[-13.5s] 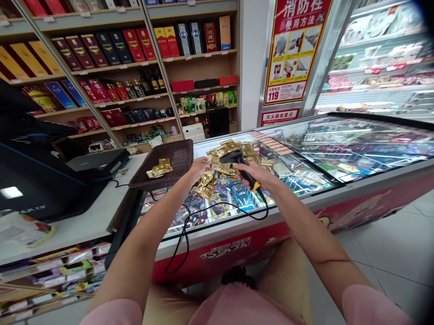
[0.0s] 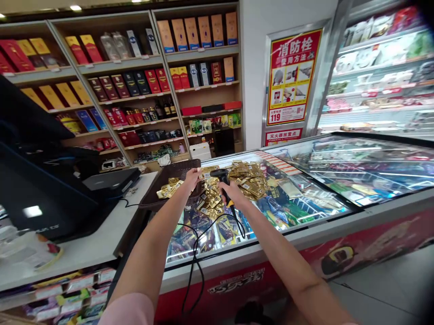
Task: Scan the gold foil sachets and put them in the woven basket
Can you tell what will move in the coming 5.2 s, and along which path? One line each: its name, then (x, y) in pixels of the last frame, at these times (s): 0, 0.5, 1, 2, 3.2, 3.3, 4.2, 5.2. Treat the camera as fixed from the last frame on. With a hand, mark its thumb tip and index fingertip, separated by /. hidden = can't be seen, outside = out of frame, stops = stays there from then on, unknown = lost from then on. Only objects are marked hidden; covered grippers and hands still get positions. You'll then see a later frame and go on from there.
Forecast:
black and yellow barcode scanner: (223, 180) (200, 185) (202, 184) (228, 180) (217, 181) (212, 182) (225, 183) (225, 186)
gold foil sachet: (208, 171) (185, 178) (186, 178) hidden hidden hidden hidden hidden
gold foil sachet: hidden hidden hidden hidden (196, 173) (192, 175) (190, 184) hidden
left hand: (205, 170)/(200, 172) (185, 177)/(181, 179) (187, 177)/(183, 178) (184, 170)/(181, 169) (197, 173)/(192, 173) (192, 175)/(187, 175) (192, 178)/(193, 176) (199, 173)/(195, 173)
right hand: (217, 184)/(221, 189) (194, 189)/(199, 191) (195, 189)/(201, 189) (222, 185)/(227, 189) (211, 185)/(217, 190) (205, 187)/(211, 191) (219, 188)/(224, 192) (218, 191)/(224, 193)

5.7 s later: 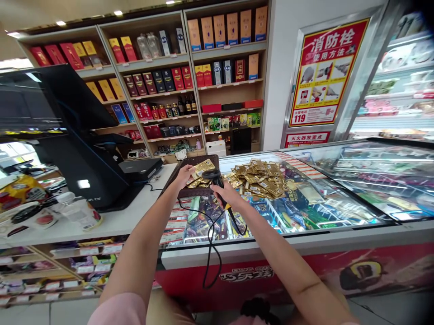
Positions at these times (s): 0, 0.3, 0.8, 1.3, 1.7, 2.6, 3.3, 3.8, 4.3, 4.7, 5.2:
black and yellow barcode scanner: (217, 181) (209, 183) (230, 181) (270, 176) (271, 177) (229, 174) (238, 176) (282, 176) (293, 178) stops
gold foil sachet: (203, 167) (194, 171) (196, 175) hidden hidden hidden hidden hidden hidden hidden hidden
gold foil sachet: hidden hidden hidden (242, 168) (232, 169) (207, 170) (200, 167) hidden hidden hidden hidden
left hand: (198, 167)/(194, 169) (190, 171)/(185, 173) (195, 169)/(191, 165) (242, 166)/(237, 169) unknown
right hand: (209, 186)/(215, 188) (203, 189)/(209, 190) (225, 184)/(230, 188) (263, 178)/(266, 183) (265, 179)/(268, 183) (223, 178)/(228, 182) (232, 180)/(237, 184) (274, 177)/(278, 182) (284, 178)/(288, 182) stops

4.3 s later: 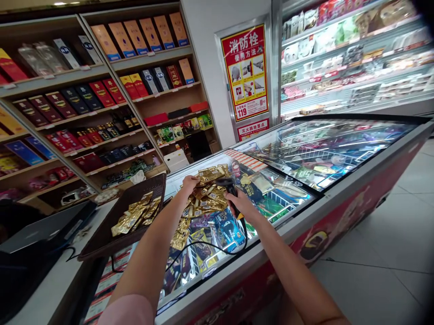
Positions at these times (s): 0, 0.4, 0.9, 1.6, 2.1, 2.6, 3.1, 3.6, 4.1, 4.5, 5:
black and yellow barcode scanner: (231, 191) (227, 189) (229, 189) (209, 192) (151, 211) (160, 212) (219, 190) (229, 190) (189, 197) (154, 215) (164, 214)
gold foil sachet: hidden hidden (217, 188) (191, 180) (141, 205) (138, 206) hidden hidden hidden hidden hidden
gold foil sachet: hidden hidden hidden hidden hidden hidden hidden (205, 175) (172, 187) (143, 206) (137, 209)
left hand: (201, 179)/(197, 179) (216, 184)/(212, 180) (221, 193)/(218, 190) (189, 181)/(185, 183) (137, 207)/(132, 212) (133, 210)/(126, 212) (184, 183)/(182, 184) (206, 180)/(198, 181) (166, 186)/(162, 191) (137, 206)/(132, 213) (134, 206)/(130, 209)
right hand: (222, 194)/(229, 196) (220, 195)/(225, 196) (221, 194)/(228, 195) (200, 199)/(208, 199) (142, 218)/(154, 220) (152, 220)/(163, 221) (211, 196)/(218, 199) (220, 195)/(227, 196) (180, 205)/(189, 205) (144, 223)/(155, 225) (155, 222)/(165, 223)

